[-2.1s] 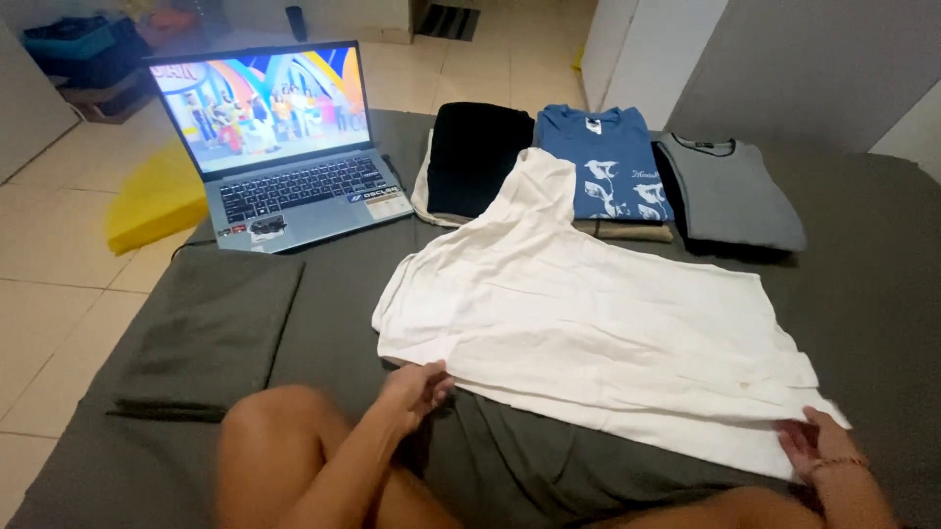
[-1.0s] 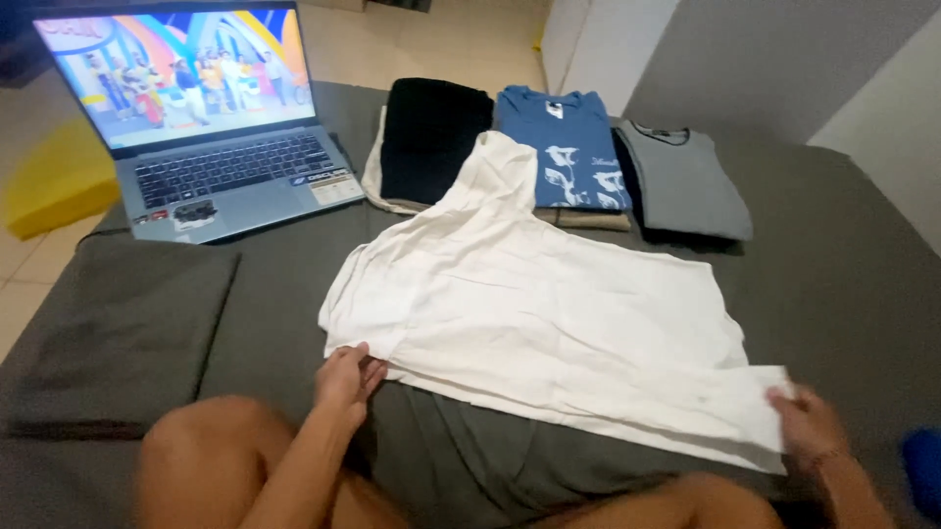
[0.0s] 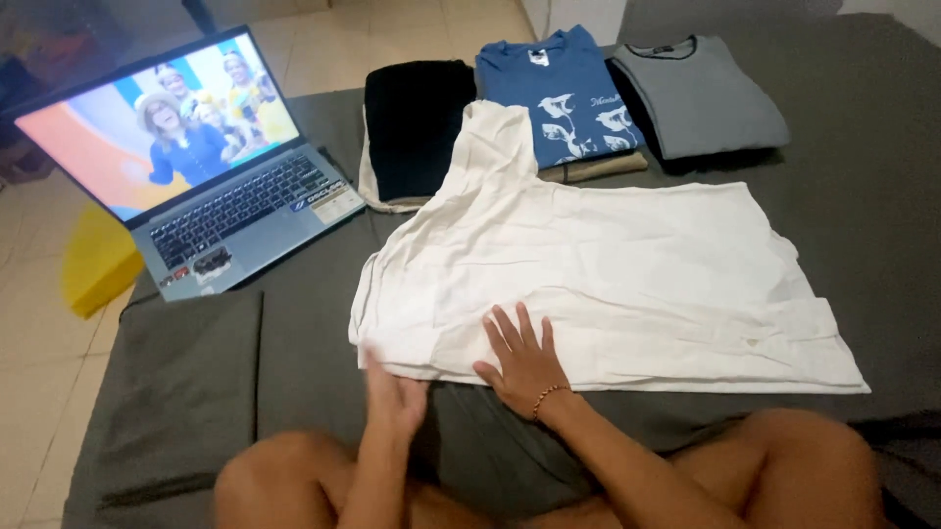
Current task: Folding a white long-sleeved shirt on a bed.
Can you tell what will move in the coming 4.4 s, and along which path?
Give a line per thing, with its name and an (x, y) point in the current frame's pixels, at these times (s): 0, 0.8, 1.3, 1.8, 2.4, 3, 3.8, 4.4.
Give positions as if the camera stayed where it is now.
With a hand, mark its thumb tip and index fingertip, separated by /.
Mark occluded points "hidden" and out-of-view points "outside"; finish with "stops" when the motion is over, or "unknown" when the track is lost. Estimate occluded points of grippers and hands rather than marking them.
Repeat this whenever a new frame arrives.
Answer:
white long-sleeved shirt: (581, 275) (600, 280) (606, 278) (596, 283) (598, 287) (595, 291) (586, 279) (578, 282)
left hand: (373, 349)/(403, 338) (375, 324)/(407, 307) (408, 325)/(399, 322) (407, 327)/(401, 323) (377, 336)/(410, 312) (377, 318)/(401, 315) (394, 303)/(408, 312) (380, 289)/(400, 305)
right hand: (476, 367)/(488, 318) (496, 390)/(472, 347) (492, 384)/(470, 335) (488, 390)/(464, 341) (455, 392)/(445, 330) (454, 394)/(455, 326) (453, 381)/(444, 323) (448, 390)/(461, 331)

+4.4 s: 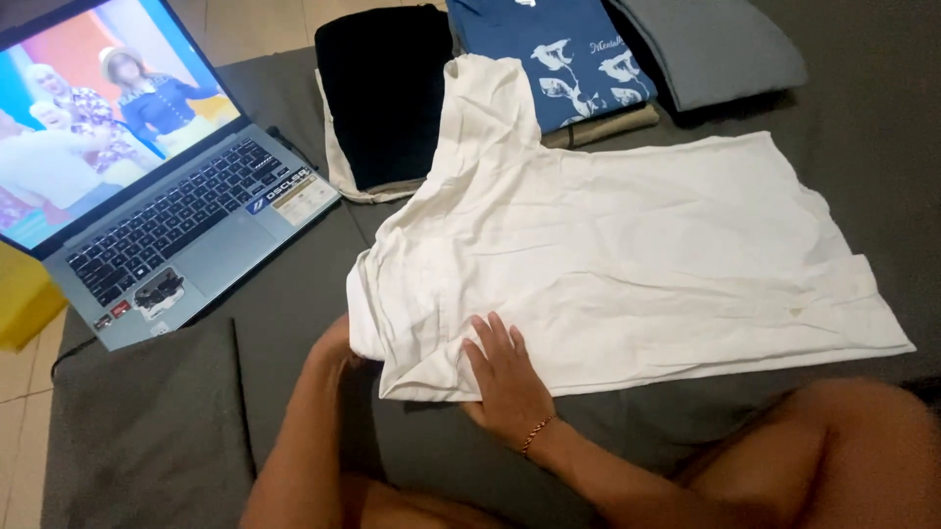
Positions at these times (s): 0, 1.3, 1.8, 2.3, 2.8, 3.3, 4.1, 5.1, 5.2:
white long-sleeved shirt: (595, 267) (612, 261) (611, 262) (608, 274) (618, 276) (621, 274) (609, 277) (576, 276) (572, 279)
left hand: (366, 296)/(391, 309) (501, 376)/(474, 326) (564, 337)/(552, 303) (580, 335)/(577, 311) (583, 342)/(566, 302) (593, 345)/(567, 302) (591, 347)/(565, 302) (682, 342)/(699, 306) (681, 347)/(701, 310)
right hand: (461, 404)/(469, 338) (529, 332)/(538, 291) (571, 335)/(579, 291) (586, 346)/(574, 318) (564, 283)/(560, 279) (572, 275)/(584, 278) (670, 286)/(685, 302) (768, 294)/(788, 291) (770, 289)/(787, 295)

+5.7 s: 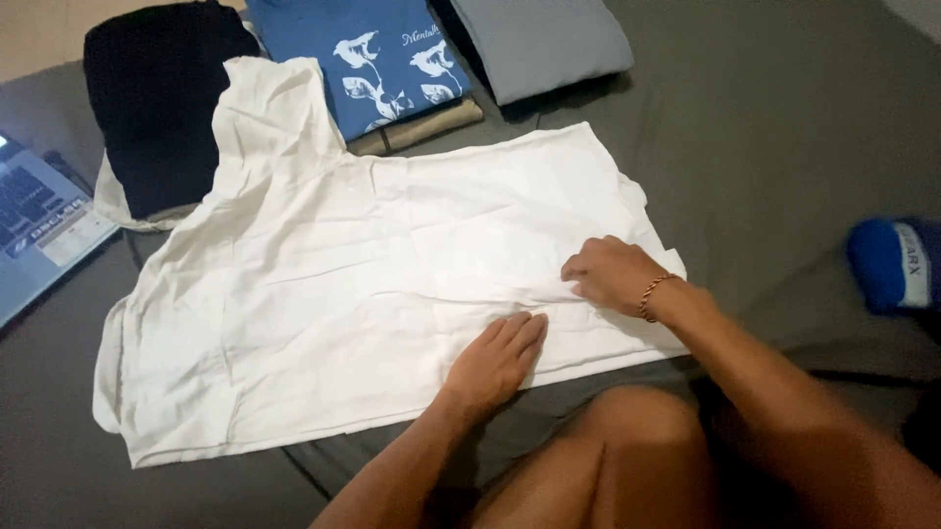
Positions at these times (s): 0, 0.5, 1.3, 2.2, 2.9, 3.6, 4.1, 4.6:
white long-sleeved shirt: (382, 287) (379, 287) (385, 284) (405, 289) (397, 289) (398, 280) (386, 286) (381, 288)
left hand: (524, 360)/(539, 325) (526, 337)/(522, 278) (559, 282)/(542, 290) (540, 279)/(539, 274) (493, 289)/(457, 283) (615, 295)/(579, 288) (596, 294)/(583, 284) (593, 296)/(579, 280)
right hand: (577, 290)/(572, 282) (617, 274)/(625, 271) (681, 274)/(693, 284) (680, 283)/(690, 296) (687, 285)/(699, 296) (684, 284)/(688, 268) (677, 278)/(685, 276) (614, 326)/(606, 308)

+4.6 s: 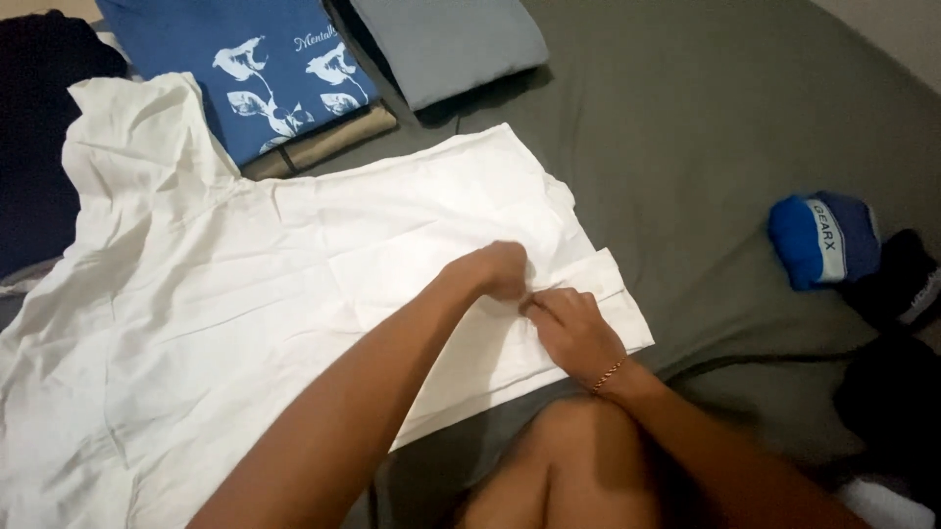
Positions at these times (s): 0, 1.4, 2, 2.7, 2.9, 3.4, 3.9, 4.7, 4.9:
white long-sleeved shirt: (294, 316) (251, 338) (266, 314) (274, 318) (268, 319) (261, 335) (271, 365) (310, 340) (320, 328)
left hand: (521, 296)/(508, 281) (174, 386)/(126, 337) (30, 328)/outside (25, 287)/(26, 300) (43, 267)/(39, 285) (31, 384)/(21, 370) (73, 451)/(74, 434) outside/(29, 375) outside/(6, 356)
right hand: (540, 325)/(530, 308) (505, 252)/(514, 225) (516, 139)/(531, 130) (489, 120)/(496, 109) (489, 123)/(490, 119) (565, 176)/(570, 163) (565, 248)/(566, 234) (537, 191)/(537, 180) (517, 181)/(525, 171)

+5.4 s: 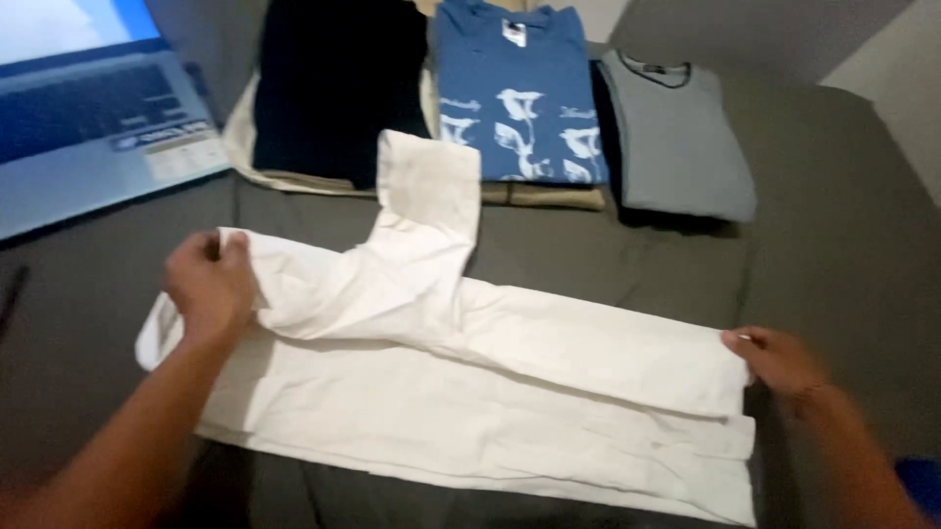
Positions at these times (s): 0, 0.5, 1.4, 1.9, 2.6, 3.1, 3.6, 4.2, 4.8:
white long-sleeved shirt: (463, 367) (464, 368) (490, 381) (513, 356) (493, 386) (454, 384) (469, 366) (439, 372) (457, 386)
left hand: (246, 243)/(239, 248) (358, 279)/(339, 260) (368, 340)/(356, 287) (281, 230)/(278, 231) (322, 397)/(311, 385) (329, 328)/(338, 342) (345, 333)/(338, 308) (304, 282)/(289, 287) (286, 260)/(250, 271)
right hand: (721, 334)/(730, 348) (562, 272)/(562, 267) (568, 472)/(574, 394) unknown

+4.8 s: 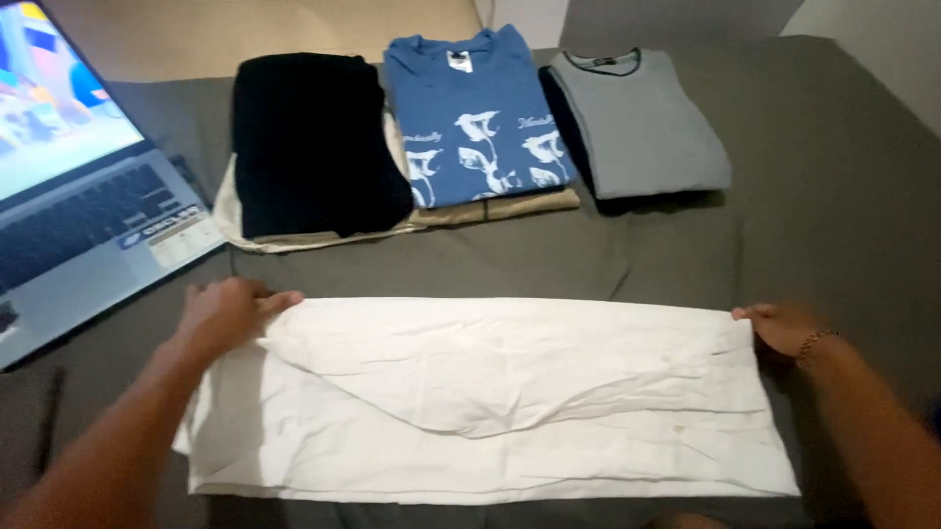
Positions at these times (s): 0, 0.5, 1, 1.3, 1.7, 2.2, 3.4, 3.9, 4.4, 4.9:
white long-sleeved shirt: (478, 394) (499, 394) (505, 398) (526, 394) (496, 393) (494, 388) (435, 368) (395, 367) (405, 369) (406, 374)
left hand: (294, 303)/(265, 320) (241, 306)/(250, 302) (351, 336)/(340, 335) (351, 317)/(330, 326) (471, 353)/(465, 333) (344, 342)/(324, 303) (471, 274)/(540, 274) (371, 315)/(448, 304) (470, 335)/(462, 342) (445, 326)/(466, 341)
right hand: (730, 311)/(741, 322) (659, 336)/(680, 353) (689, 315)/(709, 341) (713, 288)/(729, 304) (530, 366)/(534, 328) (717, 349)/(726, 327) (621, 307)/(638, 270) (540, 348)/(551, 303) (482, 395)/(503, 358) (503, 384)/(499, 380)

